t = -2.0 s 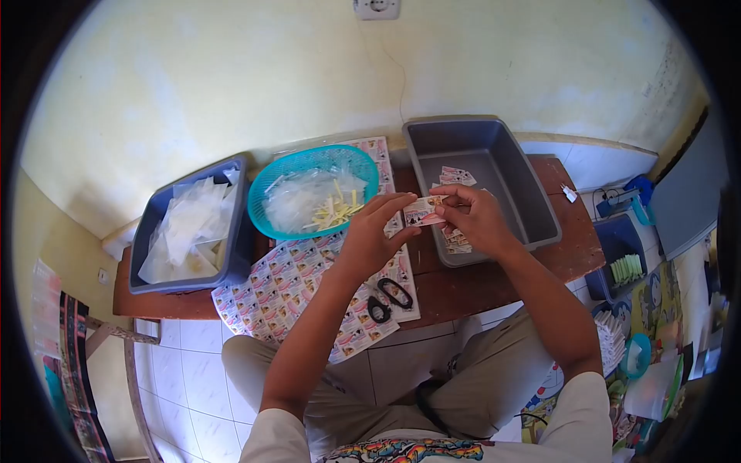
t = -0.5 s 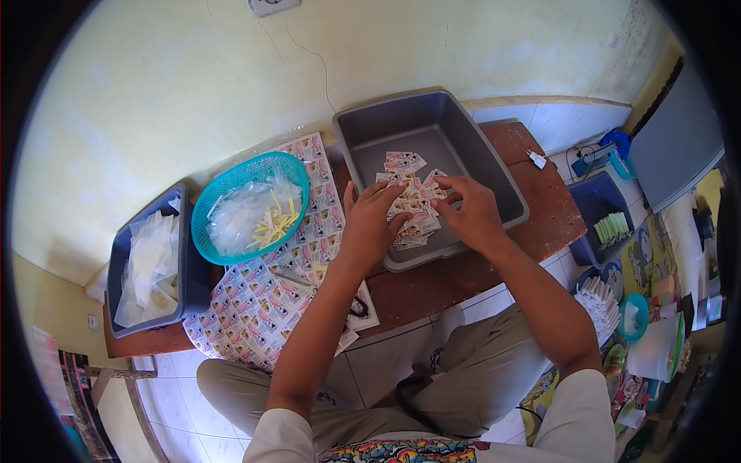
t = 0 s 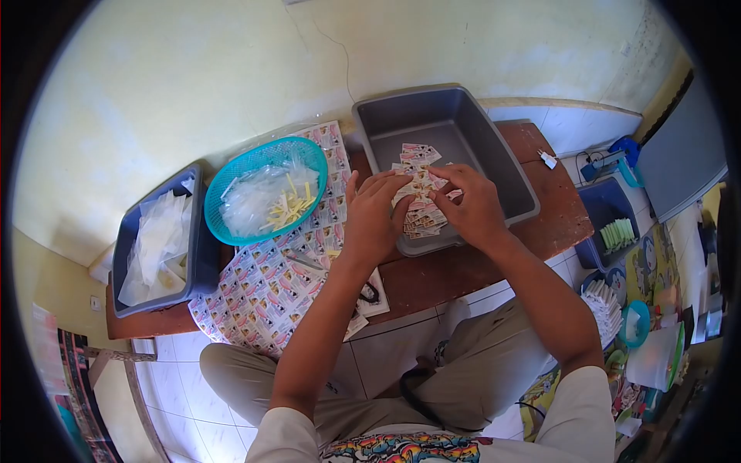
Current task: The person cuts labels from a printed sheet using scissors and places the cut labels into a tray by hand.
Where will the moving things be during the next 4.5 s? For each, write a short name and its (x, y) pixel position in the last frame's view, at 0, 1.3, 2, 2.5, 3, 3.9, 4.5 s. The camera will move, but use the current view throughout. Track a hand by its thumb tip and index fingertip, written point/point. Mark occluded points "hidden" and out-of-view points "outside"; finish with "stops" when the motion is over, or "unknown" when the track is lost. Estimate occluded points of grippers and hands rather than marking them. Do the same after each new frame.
strip of printed labels: hidden (296, 294) (296, 294) (296, 294) (296, 294) (294, 295) (277, 270)
left hand: (410, 199)/(409, 178) (294, 300)/(275, 276) (293, 311)/(273, 287) (292, 321)/(276, 303) (293, 321)/(276, 297) (293, 319)/(280, 291) (281, 299)/(251, 259)
right hand: (433, 194)/(430, 167) (306, 293)/(293, 273) (310, 303)/(300, 286) (309, 303)/(301, 283) (309, 304)/(294, 277) (309, 298)/(295, 281) (283, 260)/(275, 240)

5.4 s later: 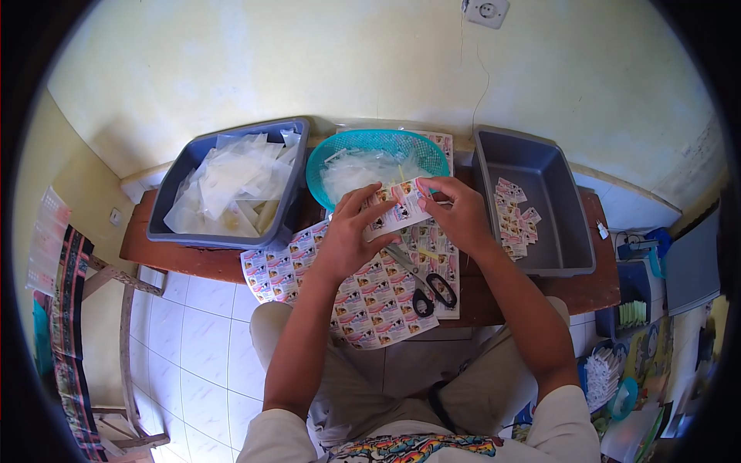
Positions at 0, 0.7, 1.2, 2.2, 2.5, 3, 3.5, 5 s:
black-handled scissors: (420, 279) (420, 279) (419, 279) (431, 263) (437, 245) (427, 238) stops
strip of printed labels: (396, 208) (380, 215) (379, 247) (372, 217) (372, 194) (381, 188) (384, 191) (385, 194)
left hand: (394, 243)/(397, 200) (377, 245)/(374, 210) (378, 273)/(372, 242) (370, 246)/(360, 213) (374, 221)/(364, 186) (382, 217)/(374, 181) (387, 221)/(379, 186) (387, 226)/(379, 191)
right hand: (421, 202)/(421, 180) (423, 251)/(424, 218) (423, 299)/(421, 261) (441, 300)/(437, 257) (442, 288)/(442, 239) (418, 267)/(418, 221) (413, 258)/(414, 213) (416, 263)/(414, 218)

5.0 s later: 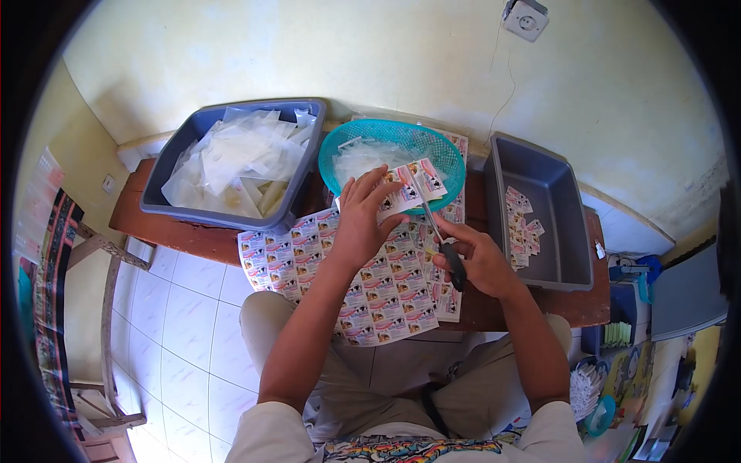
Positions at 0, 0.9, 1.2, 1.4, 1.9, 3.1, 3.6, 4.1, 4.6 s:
black-handled scissors: (439, 236) (442, 237) (440, 237) (439, 237) (440, 240) (438, 247) (438, 251) (431, 268) (428, 273)
strip of printed labels: (405, 189) (408, 189) (407, 190) (407, 190) (407, 192) (406, 204) (409, 210) (400, 231) (397, 246)
left hand: (402, 221)/(399, 184) (407, 222)/(405, 185) (406, 222)/(404, 185) (407, 224)/(404, 185) (406, 227)/(404, 189) (405, 236)/(406, 199) (407, 243)/(410, 208) (403, 261)/(404, 229) (399, 272)/(402, 242)
right hand: (432, 264)/(432, 217) (435, 263)/(437, 217) (434, 260)/(436, 217) (434, 262)/(436, 217) (433, 268)/(435, 220) (433, 274)/(433, 224) (428, 273)/(433, 226) (422, 293)/(428, 247) (420, 299)/(424, 255)

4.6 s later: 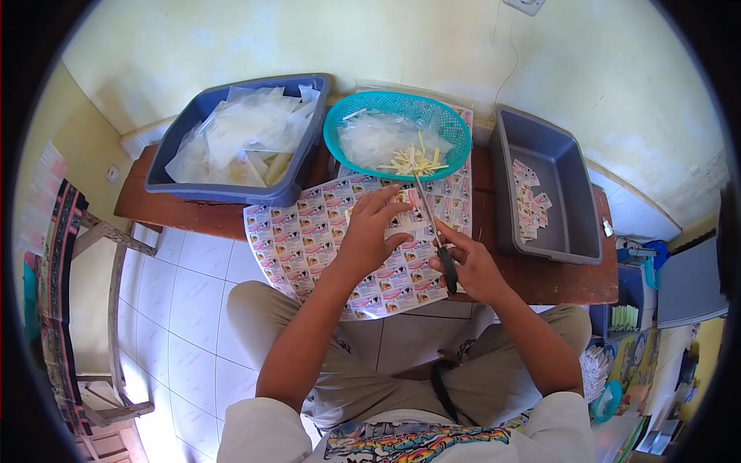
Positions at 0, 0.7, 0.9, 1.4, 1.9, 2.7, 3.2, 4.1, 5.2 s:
black-handled scissors: (437, 236) (420, 249) (419, 249) (421, 258) (431, 265) (431, 265) (431, 265) (431, 265) (425, 258)
strip of printed labels: (404, 212) (382, 234) (382, 236) hidden hidden hidden hidden hidden hidden
small stack of cut pink labels: (440, 205) (440, 205) (440, 205) (440, 205) (440, 205) (437, 214) (448, 230) (494, 176) (423, 236)
left hand: (407, 239)/(409, 207) (385, 254)/(385, 228) (388, 255)/(385, 228) (406, 238)/(405, 218) (411, 235)/(422, 217) (419, 242)/(421, 225) (421, 243)/(426, 207) (426, 218)/(434, 181) (394, 242)/(391, 212)
right hand: (429, 265)/(432, 221) (426, 280)/(420, 244) (427, 281)/(418, 247) (427, 283)/(418, 247) (435, 242)/(441, 223) (430, 231)/(434, 212) (437, 222)/(436, 210) (445, 199)/(441, 183) (427, 275)/(428, 242)

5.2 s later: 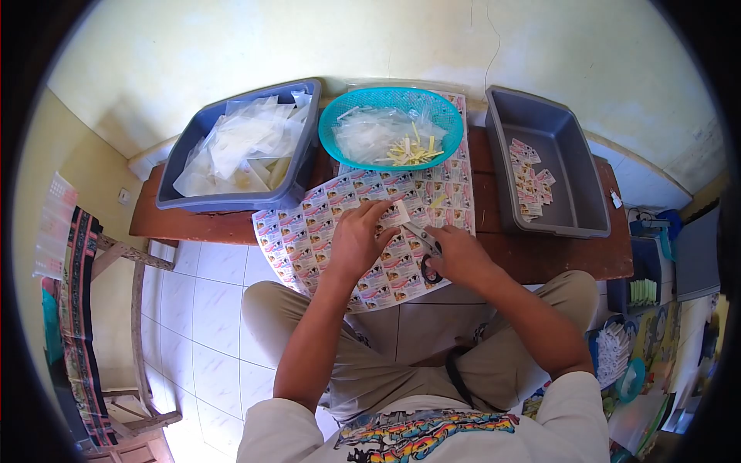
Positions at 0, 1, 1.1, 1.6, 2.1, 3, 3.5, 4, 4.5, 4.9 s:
black-handled scissors: (427, 244) (438, 217) (442, 210) (436, 193) (431, 182) stops
small stack of cut pink labels: (394, 214) (388, 168) (387, 160) (389, 143) (401, 145) (406, 151) stops
left hand: (394, 231)/(389, 202) (393, 187)/(381, 158) (390, 177)/(379, 149) (394, 160)/(382, 136) (404, 163)/(395, 137) (411, 169)/(402, 143) stops
right hand: (432, 261)/(430, 228) (449, 259)/(443, 211) (452, 253)/(445, 205) (429, 236)/(432, 180) (425, 216)/(426, 168) stops

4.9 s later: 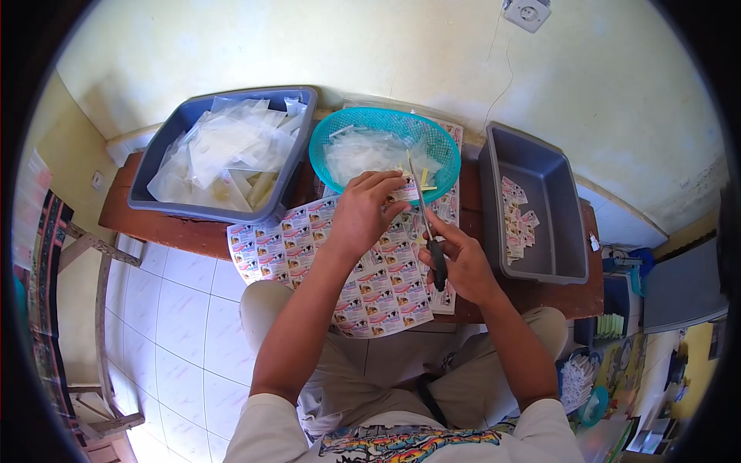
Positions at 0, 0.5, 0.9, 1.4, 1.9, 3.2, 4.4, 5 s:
black-handled scissors: (428, 229) (429, 232) (421, 250) (414, 258) (412, 265) (428, 280) stops
small stack of cut pink labels: (405, 189) (397, 193) (387, 210) (378, 225) (387, 230) (416, 219) (423, 217) (419, 225)
left hand: (405, 207)/(402, 180) (400, 212)/(394, 185) (389, 225)/(385, 200) (377, 241)/(374, 216) (385, 246)/(386, 220) (411, 243)/(413, 198) (417, 247)/(423, 210) (410, 252)/(418, 222)
right hand: (417, 257)/(424, 211) (421, 259)/(426, 213) (414, 278)/(419, 230) (420, 292)/(414, 256) (420, 295)/(412, 261) (430, 222)/(428, 216) (432, 220)/(432, 209) (433, 229)/(432, 216)

